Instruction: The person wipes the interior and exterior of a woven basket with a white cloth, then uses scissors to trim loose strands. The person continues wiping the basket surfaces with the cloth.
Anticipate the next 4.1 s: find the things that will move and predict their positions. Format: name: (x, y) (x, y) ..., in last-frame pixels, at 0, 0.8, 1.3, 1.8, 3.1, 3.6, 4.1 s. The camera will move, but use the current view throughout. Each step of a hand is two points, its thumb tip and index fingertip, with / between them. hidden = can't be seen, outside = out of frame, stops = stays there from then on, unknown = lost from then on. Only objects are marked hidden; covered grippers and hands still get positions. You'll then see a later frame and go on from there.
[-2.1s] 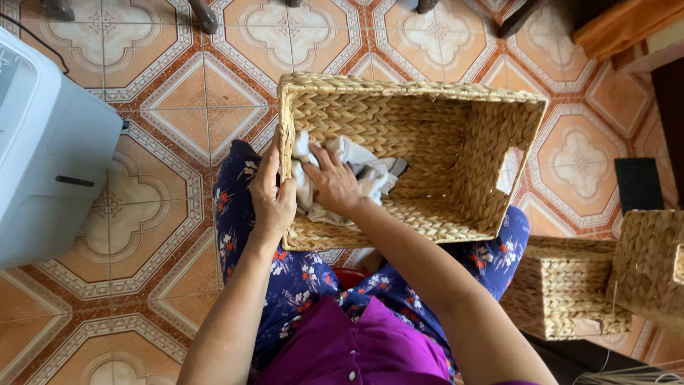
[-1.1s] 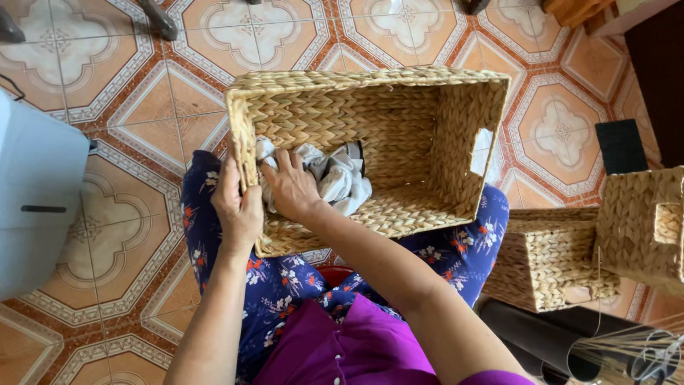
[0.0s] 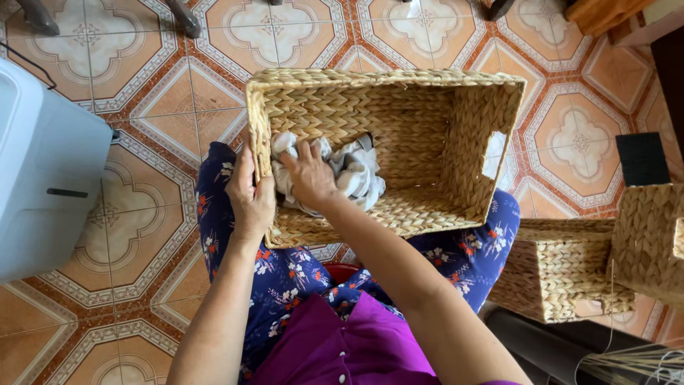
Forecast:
large woven basket: (381, 156) (378, 156) (373, 158) (343, 140) (343, 133) (360, 143) (366, 145)
white cloth: (333, 173) (350, 167) (357, 152) (460, 190) (555, 272) stops
metal scissors with dark handles: (671, 367) (671, 367) (671, 367) (671, 367) outside hidden hidden
left hand: (263, 169)/(247, 129) (264, 173)/(253, 131) (263, 175)/(252, 133) (266, 163)/(250, 117) (243, 168)/(236, 157) (245, 162)/(228, 116) (244, 165)/(230, 115)
right hand: (305, 174)/(285, 153) (339, 162)/(353, 126) (381, 124)/(403, 98) (510, 194)/(516, 176) (682, 384)/outside unknown

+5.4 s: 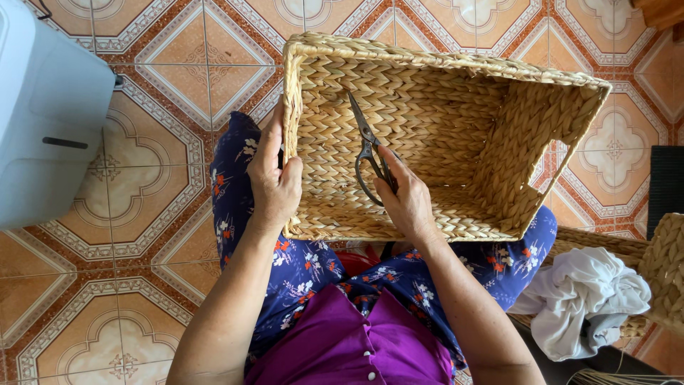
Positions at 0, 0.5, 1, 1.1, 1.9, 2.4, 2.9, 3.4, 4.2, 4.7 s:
metal scissors with dark handles: (370, 144) (368, 136) (372, 141) (379, 155) (475, 217) (464, 232) (461, 231) (448, 243) (426, 257) (427, 254)
left hand: (287, 155)/(282, 103) (287, 159)/(284, 104) (290, 156)/(284, 107) (290, 155)/(283, 105) (284, 159)/(275, 108) (290, 169)/(278, 126) (284, 154)/(273, 114) (355, 214)/(367, 206) (354, 217)/(365, 217) (356, 217)/(364, 219)
right hand: (378, 180)/(385, 146) (377, 172)/(386, 138) (379, 178)/(385, 145) (388, 188)/(395, 153) (472, 247)/(486, 218) (463, 260)/(475, 229) (458, 256)/(471, 226) (459, 271)/(459, 237) (450, 288)/(438, 253) (450, 282)/(440, 249)

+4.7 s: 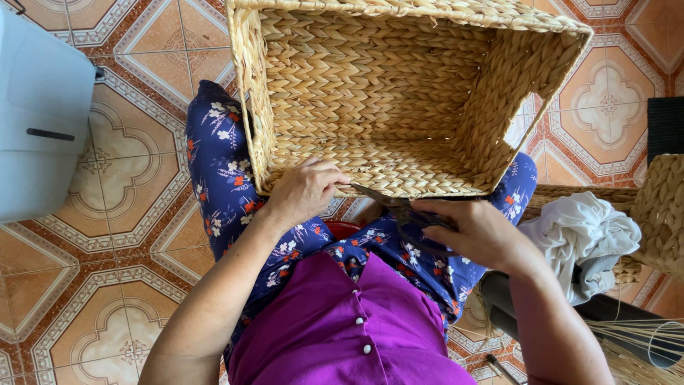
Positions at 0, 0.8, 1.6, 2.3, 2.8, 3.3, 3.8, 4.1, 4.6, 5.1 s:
large woven basket: (393, 96) (397, 96) (393, 101) (386, 103) (391, 98) (389, 65) (385, 62) (391, 67) (372, 90) (376, 112)
metal scissors with dark handles: (402, 206) (413, 195) (408, 194) (445, 202) (440, 198) (467, 173) (492, 167) (485, 161) (487, 167) (465, 149)
left hand: (334, 182)/(343, 183) (358, 166)/(354, 171) (359, 164)/(354, 171) (360, 198)/(377, 172) (256, 117)/(220, 76) (268, 72)/(261, 34) (269, 64)/(262, 32) (272, 75)/(263, 37) (266, 125)/(262, 102) (311, 200)/(299, 193)
right hand: (429, 235)/(418, 204) (439, 220)/(428, 191) (428, 219)/(420, 191) (460, 231)/(462, 204) (456, 225)/(457, 200) (472, 206)/(477, 176) (492, 206)/(490, 182) (486, 207)/(478, 195) (474, 196)/(484, 163) (440, 161)/(463, 151)

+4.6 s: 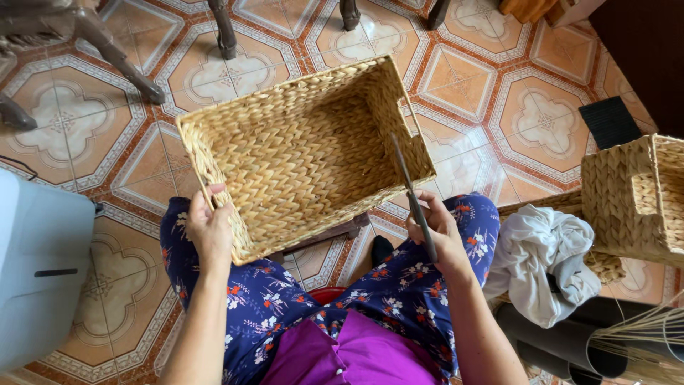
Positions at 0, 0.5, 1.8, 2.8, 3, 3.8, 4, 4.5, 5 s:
large woven basket: (305, 158) (317, 173) (314, 173) (326, 149) (326, 149) (328, 148) (325, 147) (319, 144) (315, 148)
metal scissors with dark handles: (413, 196) (398, 185) (317, 101) (370, 249) (362, 247) (364, 245) (365, 250) (435, 204) (431, 186)
left hand: (228, 206)/(221, 189) (275, 260)/(264, 256) (211, 107)/(187, 88) (197, 158)/(195, 161) (198, 159)/(195, 160) (198, 159)/(197, 162) (196, 158)/(197, 161) (199, 166)/(197, 163) (206, 173)/(203, 162)
right hand: (409, 222)/(411, 193) (380, 199)/(399, 186) (342, 129)/(332, 88) (375, 279)/(378, 239) (365, 276)/(369, 235) (374, 268)/(374, 236) (373, 274)/(374, 240) (424, 218)/(430, 198) (422, 202)/(426, 185)

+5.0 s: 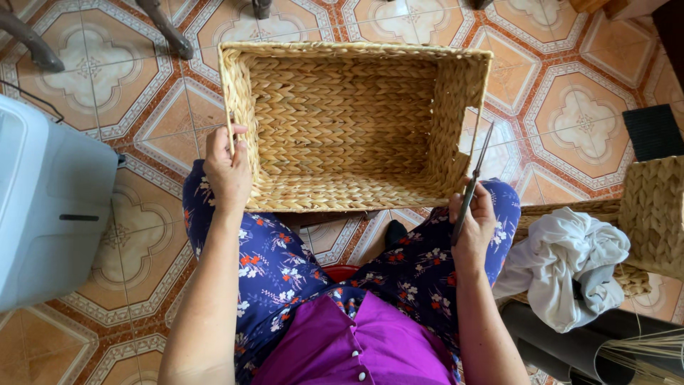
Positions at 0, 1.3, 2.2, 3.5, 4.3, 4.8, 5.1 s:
large woven basket: (353, 128) outside (416, 44) stops
metal scissors with dark handles: (472, 182) (552, 144) (581, 152) hidden (351, 159) (496, 216) (507, 228)
narrow woven basket: (653, 217) (653, 217) (653, 217) hidden (365, 189) (360, 189) (364, 193)
left hand: (242, 142)/(240, 130) outside (452, 139)/(458, 129) (332, 205)/(338, 186) (289, 214)/(258, 181) (269, 195)/(253, 167) (269, 198)/(248, 169)
right hand: (461, 197)/(466, 180) (529, 158)/(519, 152) (564, 158)/(553, 148) unknown

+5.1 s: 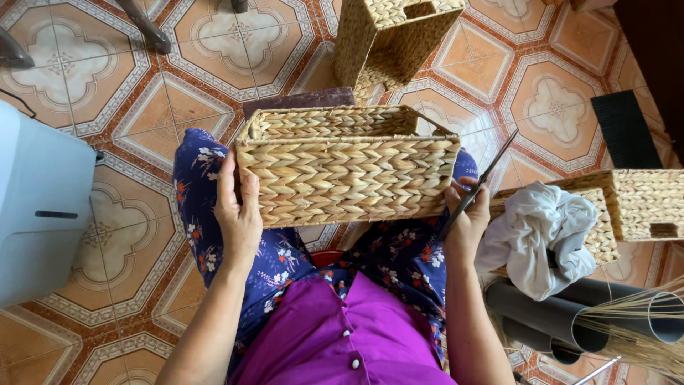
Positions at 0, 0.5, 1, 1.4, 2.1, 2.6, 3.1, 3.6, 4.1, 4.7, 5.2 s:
white cloth: (540, 237) (540, 237) (540, 237) (540, 237) (540, 237) (540, 237) (546, 241) (561, 234) (338, 207) (415, 206) (356, 216)
metal scissors with dark handles: (478, 186) (467, 176) (477, 195) (615, 332) outside (666, 320) stops
narrow woven basket: (346, 168) (341, 163) (346, 165) (348, 169) (348, 170) (352, 158) (357, 161) (338, 165) (343, 163) (327, 169) (340, 165)
left hand: (255, 171)/(233, 145) (363, 144)/(347, 135) (350, 138)/(343, 137) (346, 139)/(339, 136) (345, 141)/(338, 132) (351, 129)/(348, 119) (237, 123)/(238, 110) (228, 142)/(245, 132) (234, 149)/(246, 134) (230, 144)/(245, 139) (227, 144)/(246, 140)
right hand: (450, 188)/(462, 181) (444, 182)/(459, 168) (459, 201)/(482, 182) (614, 314)/(635, 320) (670, 317)/outside outside (544, 213)/(571, 211) (633, 239)/(649, 216) (257, 212)/(234, 177) (428, 187)/(430, 148) (307, 225)/(279, 183)

